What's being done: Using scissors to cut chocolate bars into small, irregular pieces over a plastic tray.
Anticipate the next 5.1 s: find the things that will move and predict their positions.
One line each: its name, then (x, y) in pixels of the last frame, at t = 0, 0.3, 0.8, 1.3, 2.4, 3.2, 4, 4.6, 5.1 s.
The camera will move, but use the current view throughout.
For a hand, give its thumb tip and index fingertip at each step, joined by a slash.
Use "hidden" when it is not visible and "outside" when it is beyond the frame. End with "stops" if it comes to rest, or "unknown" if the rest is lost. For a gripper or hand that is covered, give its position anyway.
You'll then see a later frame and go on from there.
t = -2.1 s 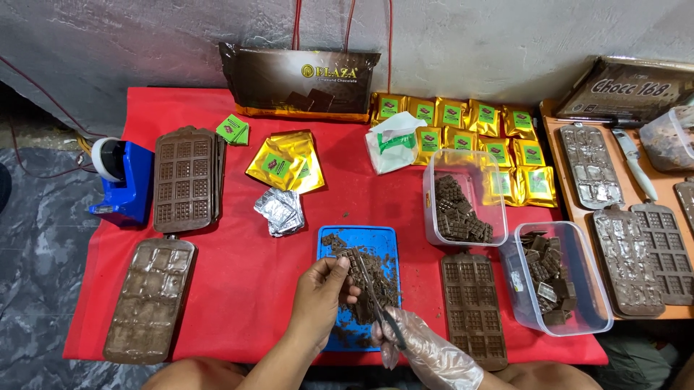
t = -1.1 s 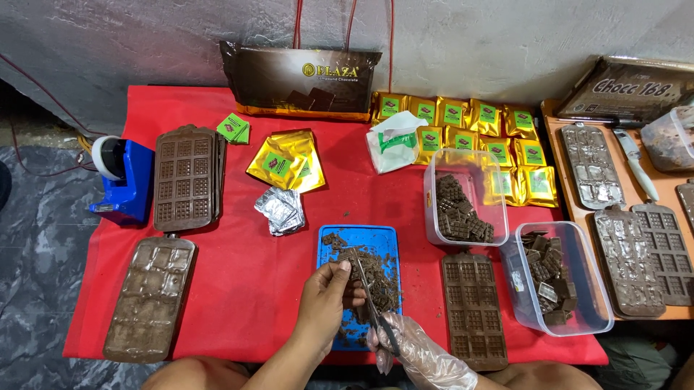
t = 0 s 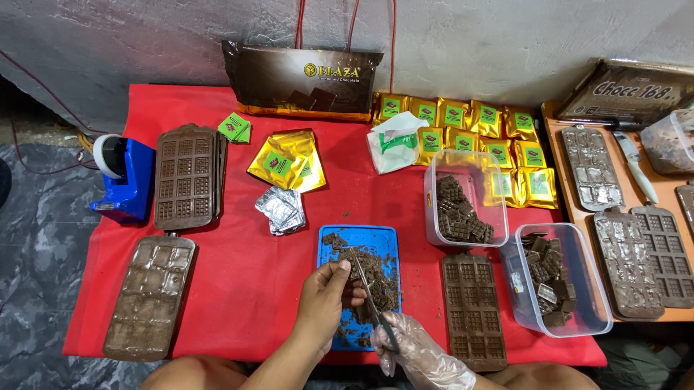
left hand: (347, 263)/(351, 279) (350, 265)/(353, 278) (350, 264)/(353, 280) (351, 265)/(353, 279) (350, 264)/(352, 279) (349, 265)/(351, 280) (345, 264)/(346, 270) (346, 265)/(349, 266) (350, 269)/(345, 263)
right hand: (383, 321)/(382, 340) (376, 328)/(381, 339) (379, 322)/(379, 339) (381, 318)/(379, 340) (373, 328)/(381, 342) (375, 324)/(376, 341) (382, 319)/(387, 327) (385, 326)/(390, 340) (387, 319)/(378, 331)

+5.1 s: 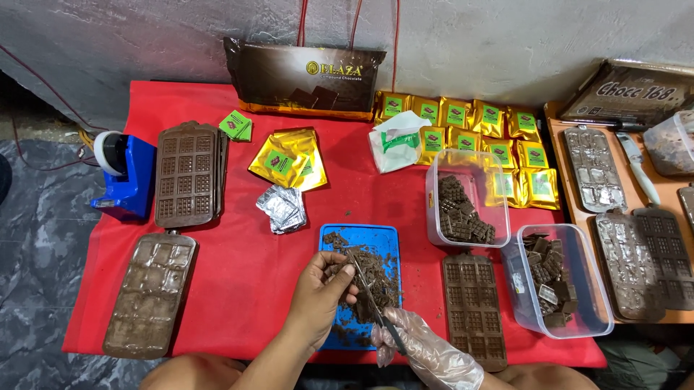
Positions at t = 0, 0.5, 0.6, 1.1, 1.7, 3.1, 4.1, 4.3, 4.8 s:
left hand: (351, 268)/(345, 263) (351, 269)/(349, 266) (351, 269)/(349, 266) (351, 270)/(347, 267) (351, 271)/(344, 262) (346, 265)/(347, 244) (344, 266)/(342, 254) stops
right hand: (387, 320)/(378, 331) (379, 333)/(374, 344) (379, 332)/(373, 342) (384, 325)/(378, 347) (384, 327)/(386, 346) (391, 316)/(397, 327) (379, 316)/(370, 341) (380, 316)/(371, 343) (378, 318)/(379, 342)

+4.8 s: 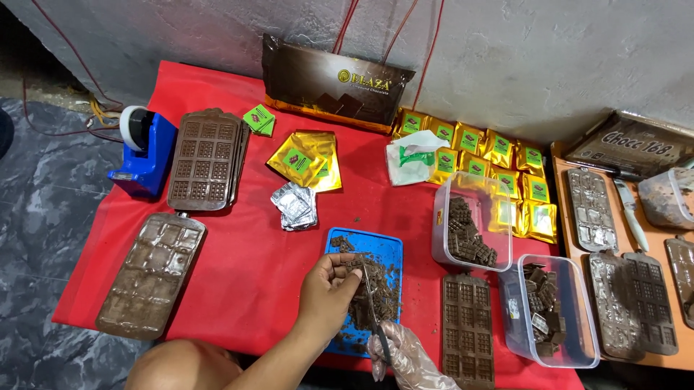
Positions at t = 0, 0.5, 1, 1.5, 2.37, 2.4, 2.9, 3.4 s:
black-handled scissors: (375, 317) (377, 317) (376, 316) (392, 302) (376, 316) stops
left hand: (358, 272)/(356, 259) (358, 272)/(356, 259) (363, 276)/(362, 263) (362, 276)/(353, 267) (351, 271)/(346, 250) stops
right hand: (379, 326)/(377, 351) (376, 335)/(375, 349) (381, 334)/(382, 342) (390, 323)/(396, 335) (380, 336)/(380, 348) (380, 335)/(382, 348) (387, 341)/(385, 346) (380, 340)/(385, 350)

